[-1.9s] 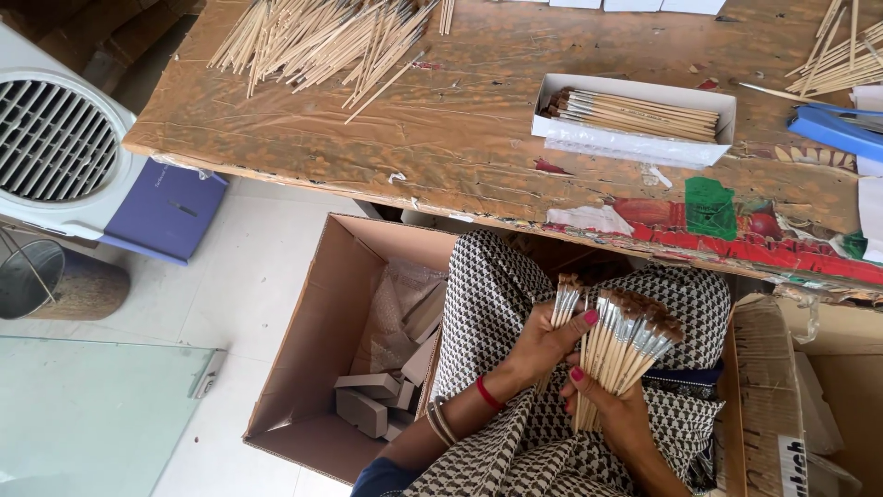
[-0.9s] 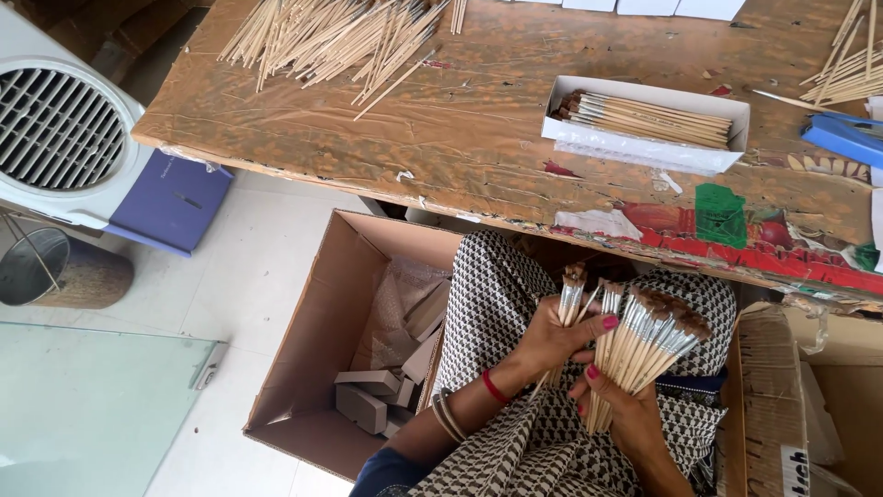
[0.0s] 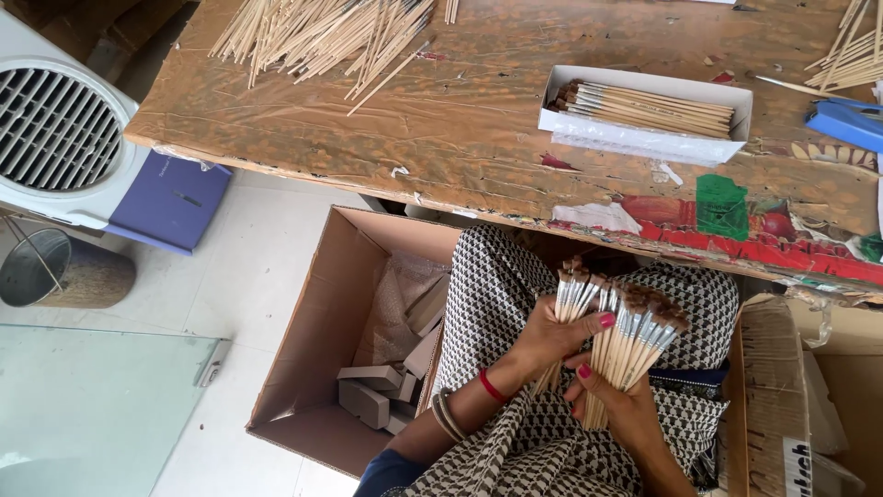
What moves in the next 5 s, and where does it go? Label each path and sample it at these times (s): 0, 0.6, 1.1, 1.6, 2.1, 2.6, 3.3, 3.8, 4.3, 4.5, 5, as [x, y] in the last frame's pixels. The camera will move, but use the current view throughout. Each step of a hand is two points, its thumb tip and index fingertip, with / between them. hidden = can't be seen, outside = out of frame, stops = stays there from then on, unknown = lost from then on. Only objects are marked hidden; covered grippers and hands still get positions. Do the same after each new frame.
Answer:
thick bunch of wooden paintbrushes: [566, 318] [562, 316] [560, 316] [556, 314] [551, 320] [555, 321] [567, 328] [563, 327] [568, 337] [568, 338] [574, 345]
fanned bunch of wooden paintbrushes: [624, 352] [641, 346] [644, 346] [641, 347] [639, 344] [641, 346] [630, 349] [642, 351] [641, 354] [641, 359] [646, 360]
left hand: [600, 312]/[601, 313] [602, 314]/[600, 314] [594, 303]/[586, 310] [592, 303]/[581, 298] [582, 294]/[573, 291] [587, 296]/[581, 291] [604, 315]/[604, 305] [602, 314]/[596, 297] [595, 310]/[581, 298] [605, 317]/[601, 300] [613, 336]/[610, 313]
right hand: [583, 366]/[573, 362] [594, 364]/[589, 353] [600, 365]/[593, 355] [596, 363]/[589, 346] [605, 362]/[613, 358] [601, 361]/[590, 368] [594, 367]/[578, 367] [608, 367]/[592, 362] [611, 369]/[595, 369] [607, 370]/[593, 373] [613, 369]/[588, 387]

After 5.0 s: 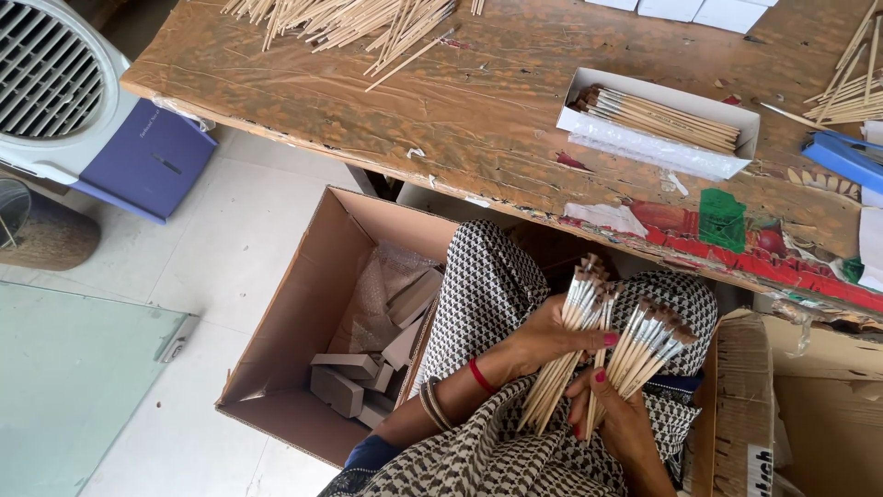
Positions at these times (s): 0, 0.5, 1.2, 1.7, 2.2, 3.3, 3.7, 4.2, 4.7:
thick bunch of wooden paintbrushes: [566, 342] [568, 339] [533, 370] [553, 327] [560, 331] [548, 332] [563, 345] [525, 322] [480, 325]
fanned bunch of wooden paintbrushes: [632, 362] [625, 364] [612, 389] [617, 360] [617, 359] [621, 365] [614, 364] [621, 342] [470, 18]
left hand: [605, 336]/[602, 314] [610, 329]/[611, 311] [561, 379]/[549, 354] [587, 329]/[583, 318] [588, 326]/[532, 306] [575, 317]/[551, 288] [595, 339]/[584, 305] [549, 315]/[547, 292] [511, 331]/[499, 318]
right hand: [600, 369]/[574, 384] [595, 377]/[573, 398] [578, 407]/[567, 399] [587, 379]/[567, 375] [590, 370]/[569, 386] [597, 377]/[572, 414] [594, 377]/[574, 421] [590, 349]/[568, 369] [451, 73]/[454, 55]

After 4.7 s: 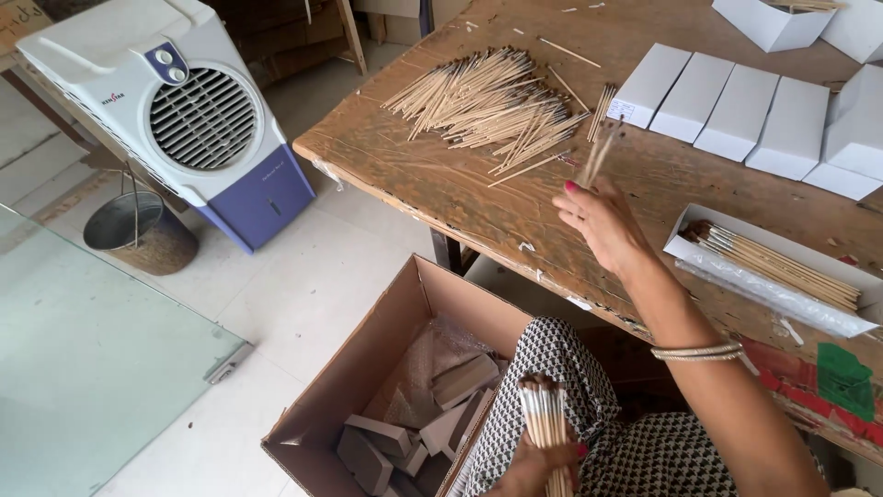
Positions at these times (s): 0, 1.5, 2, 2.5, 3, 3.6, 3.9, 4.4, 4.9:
thick bunch of wooden paintbrushes: [548, 435] outside outside [870, 167] [855, 224] [868, 257] [863, 257] [848, 265] [848, 265]
white paper slip: hidden outside outside [795, 298] [797, 302] hidden hidden hidden hidden
left hand: [582, 450]/[569, 432] outside outside [768, 237]/[802, 207] [771, 267]/[796, 244] [774, 306]/[798, 265] [774, 297]/[780, 255] [694, 196]/[692, 209] [666, 217]/[678, 223]
right hand: [572, 195]/[574, 180] outside outside [741, 256]/[735, 265] [761, 285]/[749, 282] [794, 302]/[833, 258] [746, 329]/[812, 277] outside/[882, 280] outside

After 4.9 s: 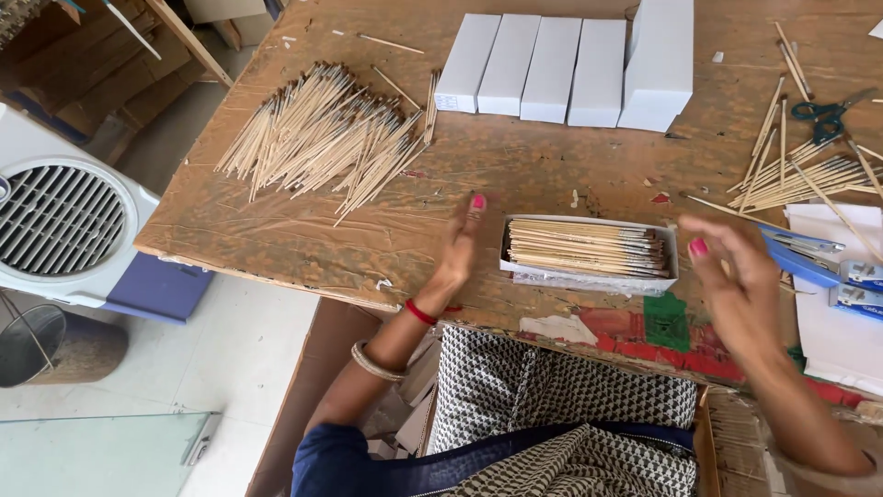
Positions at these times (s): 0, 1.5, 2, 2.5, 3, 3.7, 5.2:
open white box tray: [588, 254] [588, 254] [588, 254] [588, 254] [588, 254] [578, 274] [578, 265]
white paper sheet: hidden [802, 310] [579, 234] [578, 232] [579, 240] [577, 265] hidden
clear bubble wrap: [586, 283] [586, 283] [586, 283] [586, 283] [586, 283] [574, 335] [572, 251]
left hand: [480, 200]/[501, 197] [801, 323]/[841, 276] [520, 209]/[511, 202] [628, 272]/[598, 217] [553, 269]/[526, 206] [476, 287]/[518, 238] [519, 228]/[527, 228]
right hand: [690, 255]/[683, 234] [832, 318]/[848, 302] [646, 219]/[655, 209] [641, 225]/[659, 209] [636, 290]/[622, 222] [660, 318]/[629, 254] [636, 243]/[623, 236]

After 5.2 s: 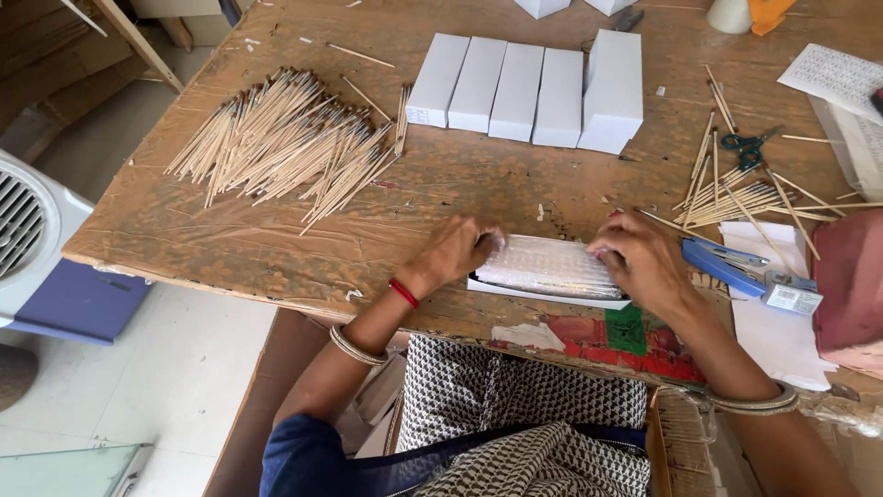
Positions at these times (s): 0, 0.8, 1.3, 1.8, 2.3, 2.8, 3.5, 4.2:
open white box tray: [549, 279] [583, 282] [565, 258] [549, 235] [538, 255] [580, 313] [554, 324] [530, 324]
clear bubble wrap: [548, 265] [639, 283] [602, 253] [572, 228] [569, 243] [561, 318] hidden hidden
white cardboard box lid: hidden outside outside outside outside [591, 271] [553, 304] [524, 298]
left hand: [495, 243]/[501, 243] [547, 303]/[577, 253] unknown
right hand: [603, 258]/[591, 251] [604, 335]/[625, 294] outside outside [853, 474]/[851, 467] [684, 283]/[675, 264] [604, 336]/[601, 284] [555, 326]/[535, 254]

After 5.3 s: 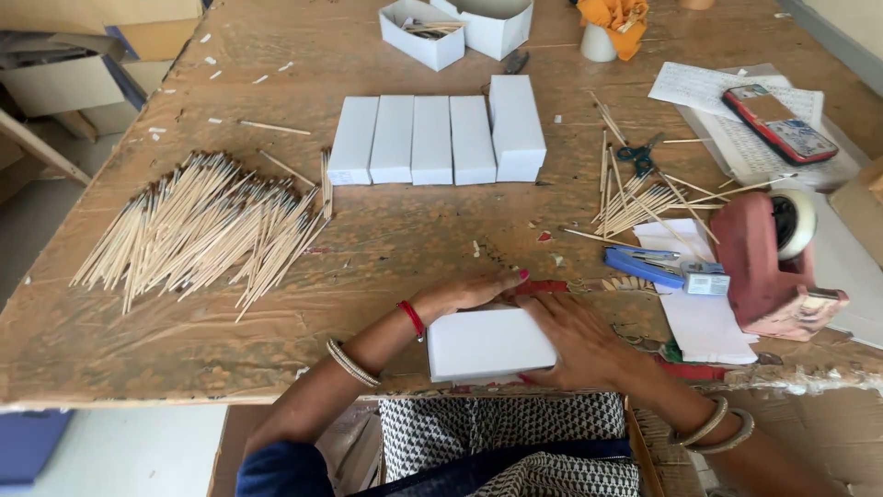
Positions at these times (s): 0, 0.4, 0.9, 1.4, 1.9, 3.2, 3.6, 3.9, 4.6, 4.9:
white cardboard box lid: [494, 344] [488, 345] [516, 350] [532, 351] [520, 328] [546, 330] [541, 327] [540, 320] [534, 329] [516, 326]
strip of clear tape: hidden hidden hidden hidden hidden [814, 307] [825, 315] [663, 356] hidden hidden
left hand: [524, 277]/[509, 304] [416, 328]/[432, 316] [448, 388]/[438, 369] [487, 353]/[482, 325] [491, 366]/[503, 325] [504, 351]/[506, 337] [498, 351]/[501, 337] [491, 346]/[505, 334] [479, 357]/[514, 341] [455, 370]/[458, 307]
right hand: [525, 376]/[519, 300] [520, 380]/[508, 306] [487, 388]/[464, 312] [479, 395]/[475, 357] [524, 354]/[507, 299] [832, 301]/[822, 303] [825, 329]/[829, 324] [703, 344]/[669, 364] [579, 363]/[537, 377] [609, 336]/[603, 307]

